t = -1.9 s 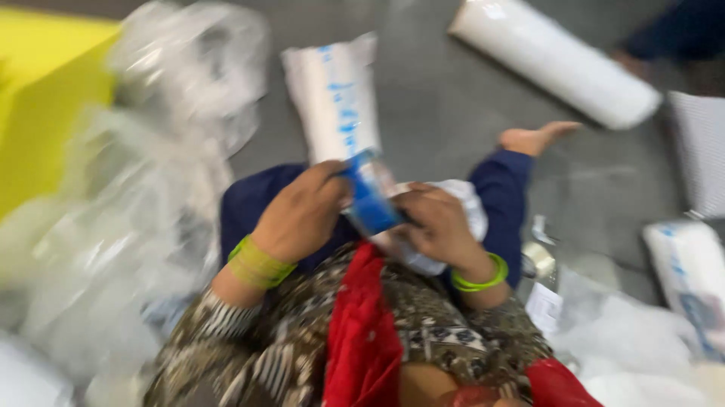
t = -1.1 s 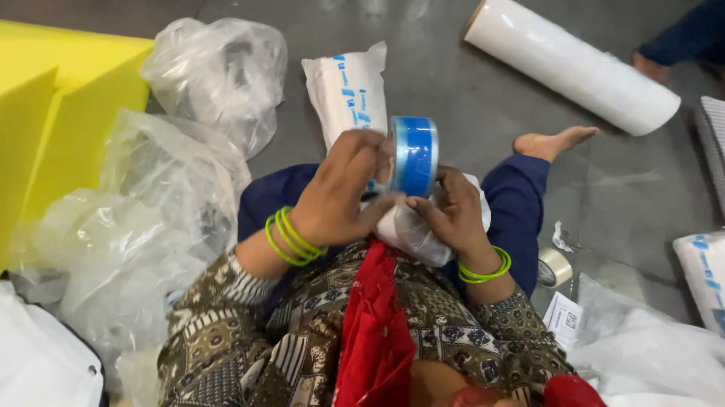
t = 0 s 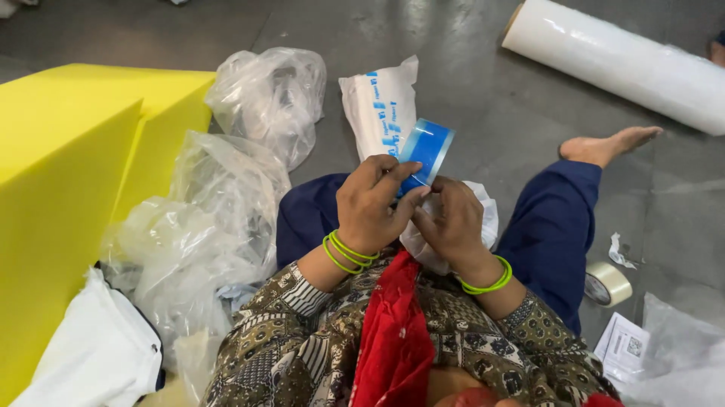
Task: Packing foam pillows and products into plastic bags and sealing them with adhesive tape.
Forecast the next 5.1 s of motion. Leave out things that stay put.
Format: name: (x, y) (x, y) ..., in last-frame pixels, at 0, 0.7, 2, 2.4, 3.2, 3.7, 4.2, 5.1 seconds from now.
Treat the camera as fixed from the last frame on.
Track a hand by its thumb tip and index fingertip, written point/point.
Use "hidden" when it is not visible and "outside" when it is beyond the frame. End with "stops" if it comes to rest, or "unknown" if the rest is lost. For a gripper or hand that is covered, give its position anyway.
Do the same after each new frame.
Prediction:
blue tape roll: (423, 156) (440, 146) (436, 150) (445, 145) (432, 145) (444, 144) (404, 171) (373, 192)
left hand: (424, 192)/(415, 162) (410, 186)/(398, 166) (400, 180)/(396, 172) (403, 179)/(400, 171) (410, 202)/(381, 161) (389, 187)/(386, 164) (406, 217)/(403, 180) (368, 172)/(369, 176)
right hand: (415, 207)/(431, 185) (407, 190)/(428, 175) (407, 189)/(424, 175) (418, 190)/(431, 172) (424, 188)/(444, 167) (441, 185)/(458, 165) (434, 191)/(464, 152) (401, 226)/(391, 225)

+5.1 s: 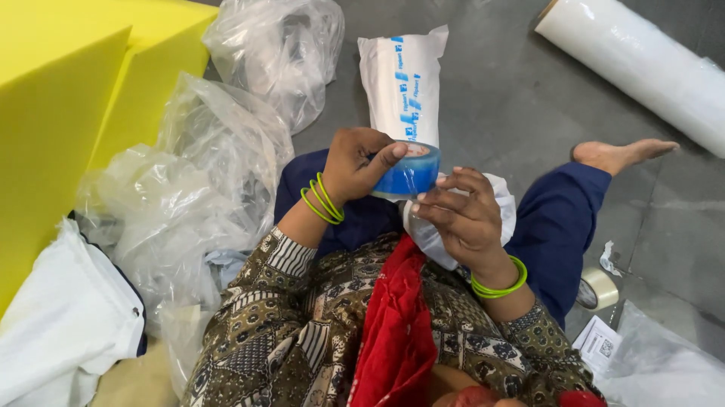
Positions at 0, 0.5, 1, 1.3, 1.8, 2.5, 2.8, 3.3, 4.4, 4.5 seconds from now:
blue tape roll: (402, 170) (395, 157) (403, 165) (415, 169) (407, 149) (326, 124) (353, 141) (391, 168) (435, 176) (432, 177)
left hand: (402, 147)/(399, 151) (393, 130)/(387, 146) (390, 121)/(389, 141) (402, 199)/(413, 145) (400, 172)/(399, 130) (327, 126)/(310, 104) (350, 139)/(337, 119) (395, 173)/(386, 150) (434, 214)/(424, 189) (434, 218)/(424, 190)
right hand: (425, 211)/(417, 208) (409, 233)/(397, 229) (424, 231)/(415, 229) (496, 180)/(489, 175) (476, 211)/(470, 206) (482, 221)/(464, 206) (523, 212)/(465, 190) (456, 216)/(476, 201) (451, 208)/(481, 168) (449, 205)/(469, 173)

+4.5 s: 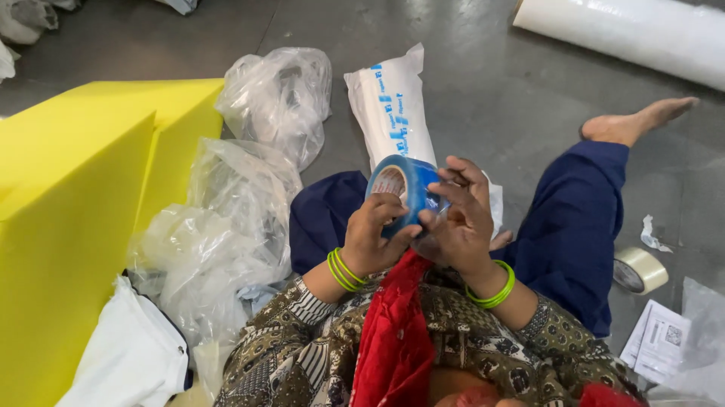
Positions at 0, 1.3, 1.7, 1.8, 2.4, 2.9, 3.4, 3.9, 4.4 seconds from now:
blue tape roll: (404, 194) (366, 150) (396, 190) (382, 225) (434, 193) (456, 184) (459, 201) (472, 183) (487, 179)
rolled pillow in white plastic bag: (478, 213) (478, 213) (478, 213) (478, 213) (478, 213) (478, 213) (478, 213) (435, 219) (435, 215)
left hand: (420, 230)/(401, 207) (373, 189)/(350, 165) (404, 205)/(406, 192) (409, 205)/(407, 196) (398, 107)/(419, 125) (485, 82)/(480, 107) (463, 68)/(459, 90) (491, 133)/(477, 138) (436, 154)/(431, 151)
right hand: (423, 217)/(436, 183) (422, 230)/(417, 217) (431, 219)/(425, 209) (434, 218)/(424, 202) (458, 211)/(487, 156) (421, 229)/(470, 192) (442, 254)/(461, 207) (461, 230)/(463, 178) (473, 218)/(480, 172)

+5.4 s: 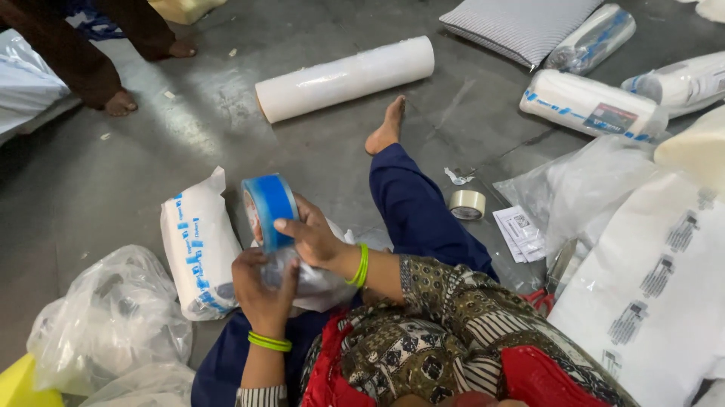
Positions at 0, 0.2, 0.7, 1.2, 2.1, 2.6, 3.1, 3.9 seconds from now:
blue tape roll: (270, 213) (257, 220) (305, 288) (323, 295) (340, 292) (335, 282) (348, 295) (351, 302)
rolled pillow in white plastic bag: (315, 269) (312, 265) (307, 245) (293, 254) (318, 251) (288, 243) (298, 249) (288, 262)
left hand: (296, 262)/(265, 258) (274, 250)/(248, 245) (259, 243)/(250, 251) (254, 259)/(244, 253) (326, 234)/(296, 199) (324, 212)/(298, 176) (309, 214)/(278, 183) (325, 232)/(304, 194)
right hand: (278, 221)/(262, 201) (265, 224)/(251, 211) (309, 290)/(297, 282) (335, 298)/(323, 290) (354, 308)/(332, 296) (344, 280)/(334, 277) (354, 292)/(355, 292) (378, 226)/(375, 205)

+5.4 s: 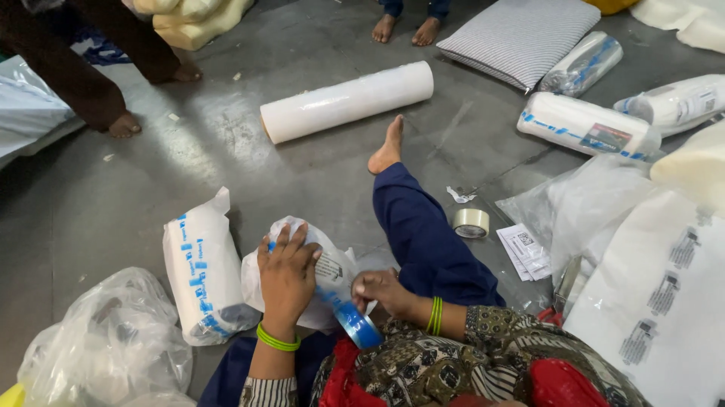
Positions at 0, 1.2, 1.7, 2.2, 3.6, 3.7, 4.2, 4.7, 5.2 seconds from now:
left hand: (316, 254)/(315, 248) (312, 251)/(313, 243) (303, 250)/(304, 237) (326, 278)/(323, 251) (333, 285)/(324, 274) (332, 284)/(323, 272) (328, 278)/(323, 267) (304, 285)/(319, 258) (307, 265)/(281, 223)
right hand: (358, 287)/(358, 295) (359, 307)/(359, 308) (358, 303)/(358, 303) (352, 276)/(348, 265) (442, 241)/(450, 215) (448, 265)/(458, 231) (432, 334)/(427, 320) (468, 268)/(409, 257) (376, 334)/(366, 319)

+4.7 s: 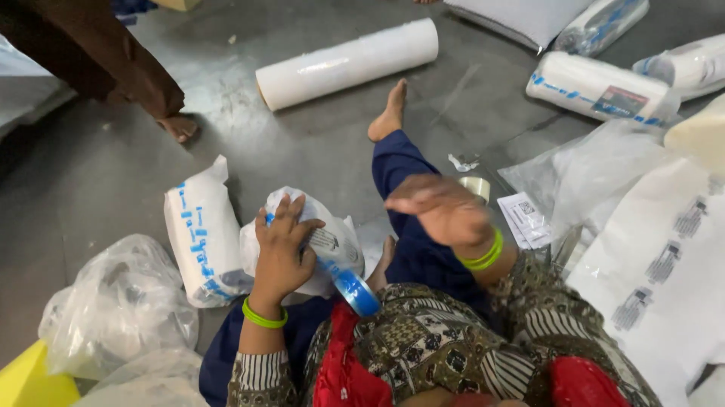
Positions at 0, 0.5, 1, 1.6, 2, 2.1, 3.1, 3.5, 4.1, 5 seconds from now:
blue tape roll: (357, 293) (353, 290) (340, 277) (352, 285) (327, 258) (325, 255) (348, 274) (332, 261) (277, 161) (352, 273)
rolled pillow in white plastic bag: (301, 243) (304, 234) (297, 229) (291, 227) (293, 234) (290, 234) (289, 227) (287, 222) (296, 215) (292, 190)
left hand: (306, 251)/(321, 224) (309, 232)/(281, 188) (299, 208)/(259, 179) (283, 185)/(255, 155) (314, 217)/(281, 202) (314, 221)/(281, 204) (281, 257)/(284, 261) (273, 255)/(306, 233) (307, 240)/(284, 221) (274, 152)/(247, 149)
right hand: (478, 235)/(416, 224) (378, 300)/(368, 285) (354, 296)/(349, 269) (349, 281)/(347, 276) (330, 258)/(330, 255) (325, 257)/(326, 251) (341, 251)/(344, 260) (333, 275)/(327, 254) (285, 167)/(274, 168) (353, 298)/(352, 285)

